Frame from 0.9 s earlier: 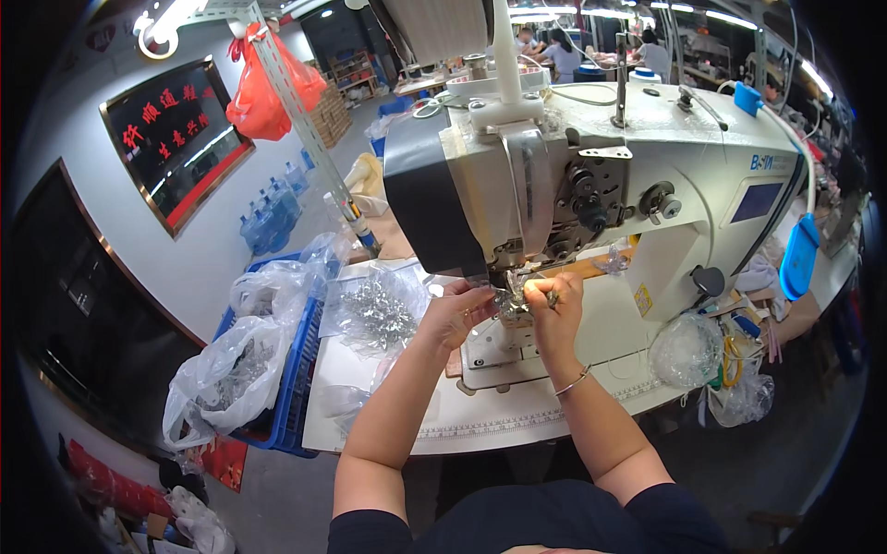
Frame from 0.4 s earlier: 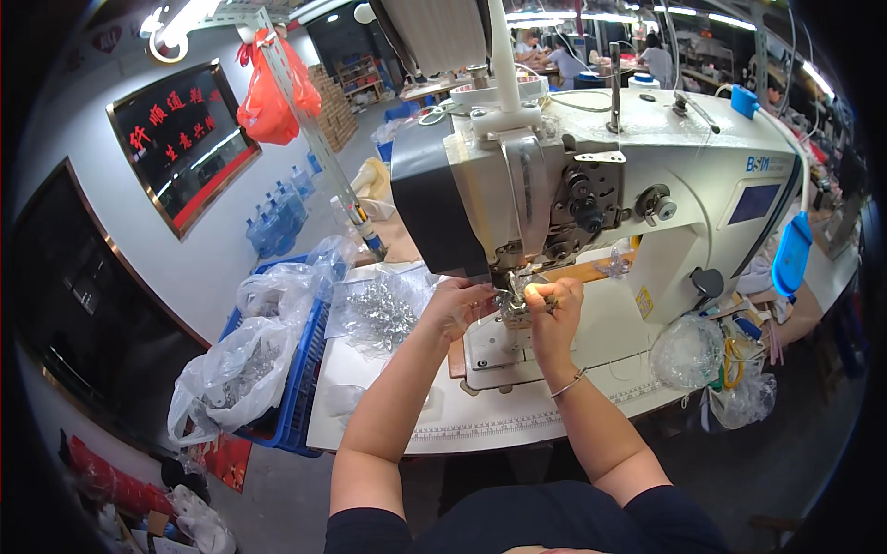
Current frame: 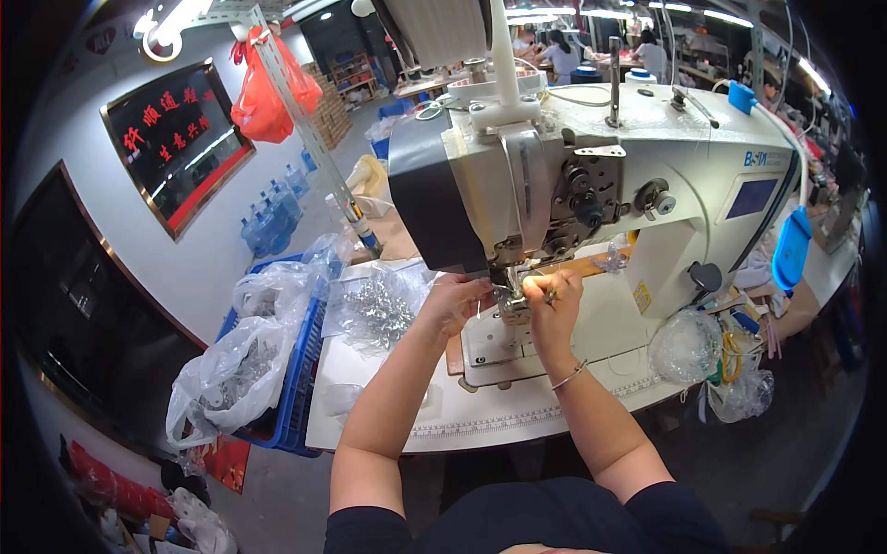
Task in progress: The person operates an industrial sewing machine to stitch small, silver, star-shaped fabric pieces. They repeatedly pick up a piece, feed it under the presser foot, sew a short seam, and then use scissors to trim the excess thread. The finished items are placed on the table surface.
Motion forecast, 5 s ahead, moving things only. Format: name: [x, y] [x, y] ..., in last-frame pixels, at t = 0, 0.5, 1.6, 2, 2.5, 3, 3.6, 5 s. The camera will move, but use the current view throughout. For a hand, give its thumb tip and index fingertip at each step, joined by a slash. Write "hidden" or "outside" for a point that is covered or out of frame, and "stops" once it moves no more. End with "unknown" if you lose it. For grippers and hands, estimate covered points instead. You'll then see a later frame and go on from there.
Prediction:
clear plastic strip with silver butterfly ornament: [502, 294] [502, 295] [522, 413] [523, 413] [525, 415] [531, 408] [528, 408] [524, 412]
small thread snips: [547, 295] [546, 296] [547, 410] [548, 411] [547, 410] [580, 444] [543, 415] [549, 415]
left hand: [489, 281]/[494, 272] [488, 284]/[491, 278] [508, 422]/[503, 408] [508, 422]/[502, 408] [512, 426]/[505, 408] [518, 436]/[529, 429] [519, 438]/[530, 433] [514, 442]/[527, 436]
right hand: [526, 288]/[533, 286] [526, 288]/[532, 288] [557, 418]/[561, 403] [558, 420]/[562, 404] [553, 417]/[558, 404] [601, 445]/[610, 429] [560, 424]/[560, 408] [563, 420]/[564, 408]

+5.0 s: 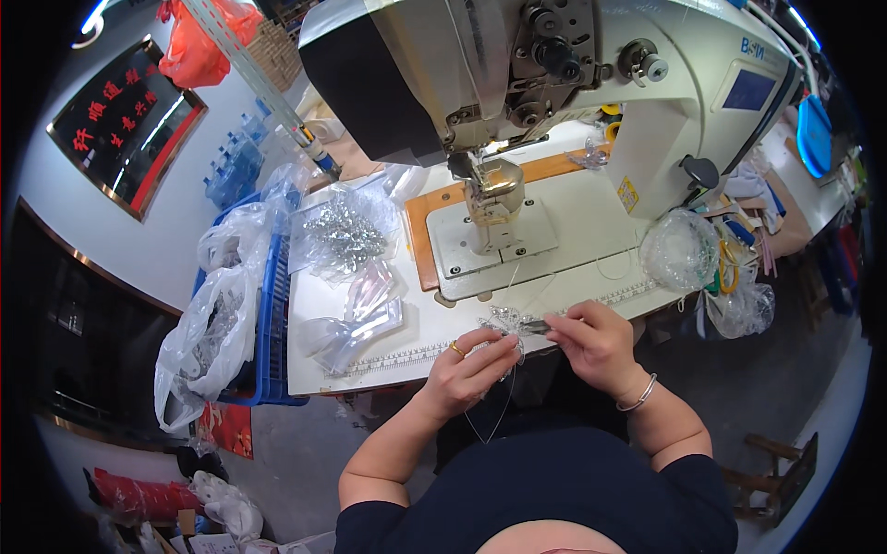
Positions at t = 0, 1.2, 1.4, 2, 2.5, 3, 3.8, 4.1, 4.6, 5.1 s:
clear plastic strip with silver butterfly ornament: [509, 325] [511, 332] [502, 339] [510, 338] [521, 335] [516, 334] [506, 334] [506, 334] [484, 323] [332, 227]
small thread snips: [538, 327] [536, 340] [586, 299] [567, 329] [567, 324] [567, 320] [565, 318] [568, 320] [552, 310] [594, 287]
left hand: [501, 362]/[515, 354] [503, 367]/[511, 361] [488, 347]/[489, 324] [484, 345]/[489, 314] [492, 335]/[493, 311] [493, 336]/[484, 314] [476, 345]/[471, 319] [471, 346]/[468, 320] [458, 333]/[445, 302] [329, 238]/[315, 225]
right hand: [554, 333]/[554, 318] [548, 338]/[545, 324] [585, 303]/[587, 290] [531, 337]/[529, 331] [523, 341]/[507, 347] [557, 320]/[539, 308] [529, 324]/[524, 316] [530, 326]/[526, 314] [527, 313]/[517, 307] [567, 287]/[566, 281]

